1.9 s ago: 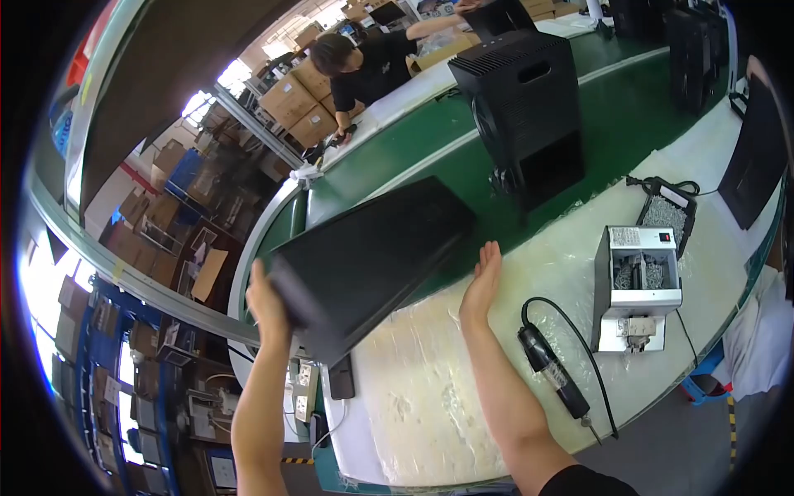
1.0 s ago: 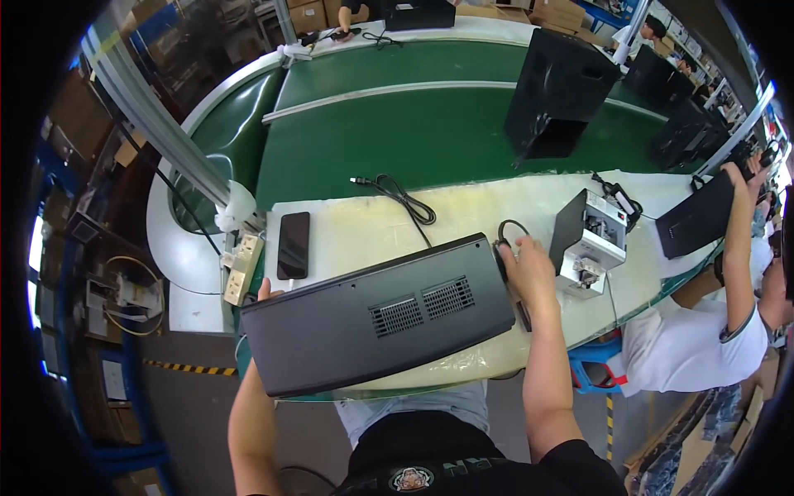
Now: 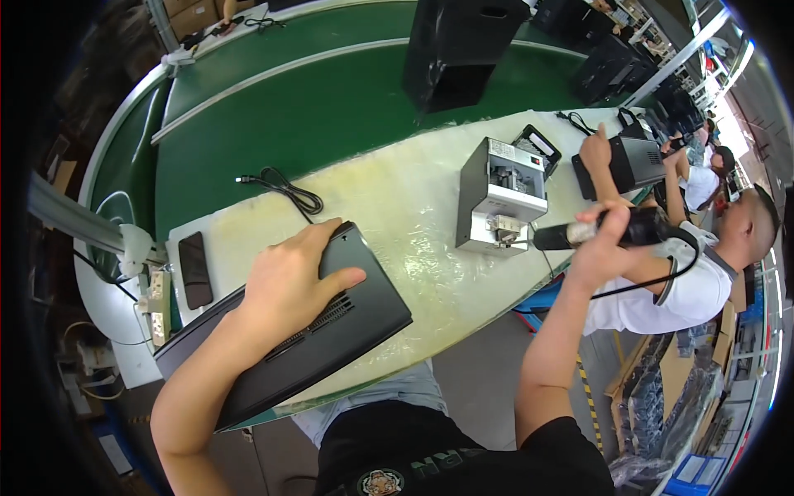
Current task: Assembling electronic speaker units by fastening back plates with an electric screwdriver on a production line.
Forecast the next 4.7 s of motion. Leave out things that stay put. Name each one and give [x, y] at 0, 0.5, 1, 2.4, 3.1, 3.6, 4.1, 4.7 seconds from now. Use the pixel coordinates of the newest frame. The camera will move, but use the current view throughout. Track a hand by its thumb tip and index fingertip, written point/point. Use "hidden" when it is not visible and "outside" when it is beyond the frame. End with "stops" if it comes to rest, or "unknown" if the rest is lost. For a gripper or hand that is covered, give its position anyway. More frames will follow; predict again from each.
black speaker unit with power cord: [295, 332] [281, 339] [280, 340] [273, 340] [261, 346] [259, 348] [270, 343] [267, 317]
black corded electric screwdriver: [602, 231] [591, 231] [483, 164] [582, 204] [146, 282] [135, 261] [144, 249] [588, 203]
left hand: [361, 276]/[336, 223] [372, 283]/[343, 240] [378, 281]/[349, 245] [266, 327]/[236, 295] [267, 324]/[239, 306] [270, 321]/[239, 313] [262, 324]/[239, 295] [123, 288]/[149, 302]
right hand: [622, 203]/[624, 201] [648, 212]/[654, 155] [493, 78]/outside [588, 184]/[608, 179] unknown

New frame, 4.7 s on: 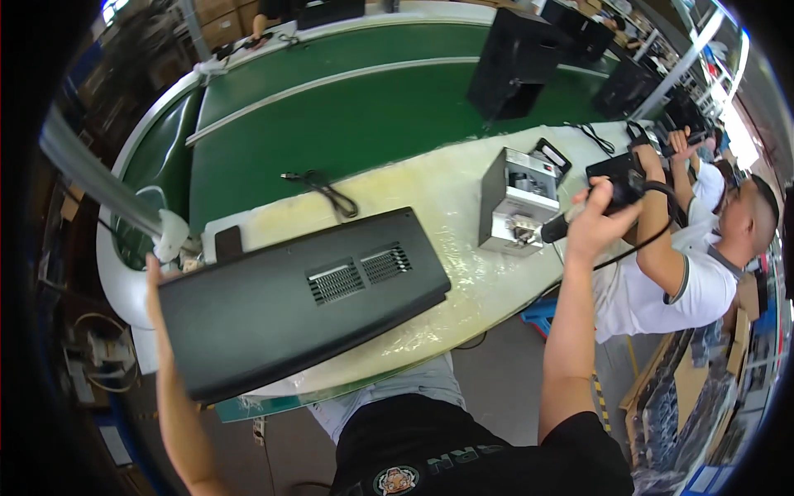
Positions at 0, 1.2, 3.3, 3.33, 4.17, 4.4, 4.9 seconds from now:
black speaker unit with power cord: [304, 301] [399, 227] [366, 231] [367, 232] [361, 239] stops
black corded electric screwdriver: [595, 201] outside [568, 141] [554, 128] [313, 77] [308, 77] [560, 139]
left hand: [162, 261]/[188, 278] [480, 167]/[457, 129] [351, 195]/[334, 196] [351, 200]/[333, 194] [354, 211]/[332, 204] [353, 210]/[330, 203] [270, 275]/[262, 264]

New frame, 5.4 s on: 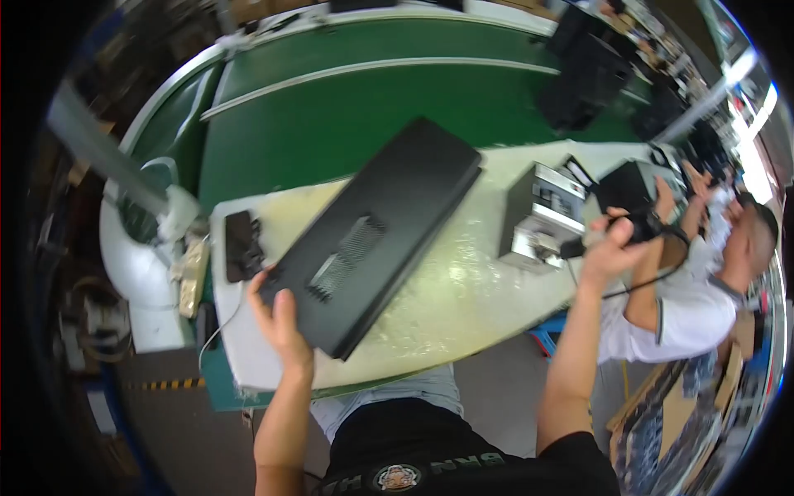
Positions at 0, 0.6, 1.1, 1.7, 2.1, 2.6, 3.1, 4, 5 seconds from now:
black speaker unit with power cord: [372, 236] [374, 250] [367, 259] [370, 263] [374, 237] [373, 242] [366, 264] [358, 271] [304, 94]
black corded electric screwdriver: [610, 237] [333, 176] [158, 212] [109, 255] [607, 224] [582, 241] [208, 226] [115, 256] [488, 293]
left hand: [284, 292]/[267, 270] [308, 283]/[292, 265] [309, 286]/[291, 267] [309, 284]/[290, 264] [291, 287]/[276, 266] [299, 290]/[280, 267] [313, 286]/[293, 265] [289, 297]/[299, 272] [296, 134]/[306, 133]
right hand: [625, 218]/[636, 212] [392, 16]/outside [152, 177]/[224, 38] [151, 157]/[197, 73] [623, 193]/[653, 183] [612, 210]/[631, 187] [94, 209]/outside [109, 238]/[164, 87] [504, 252]/[496, 255]

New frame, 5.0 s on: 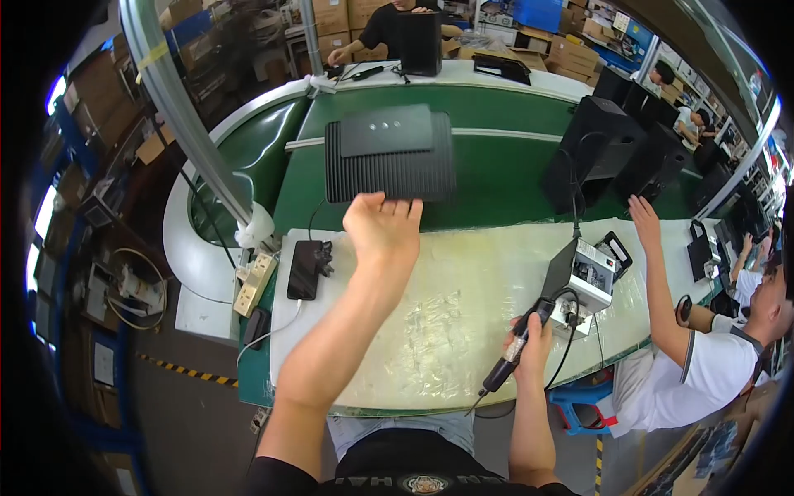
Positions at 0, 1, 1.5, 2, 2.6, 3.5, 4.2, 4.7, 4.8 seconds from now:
black speaker unit with power cord: [390, 159] [419, 136] stops
black corded electric screwdriver: [517, 347] [491, 282] [508, 301] stops
left hand: [380, 190]/[387, 190] [406, 242]/[415, 240] [390, 263]/[396, 260] stops
right hand: [537, 313]/[529, 316] [482, 283]/[494, 257] [406, 261]/[408, 256] stops

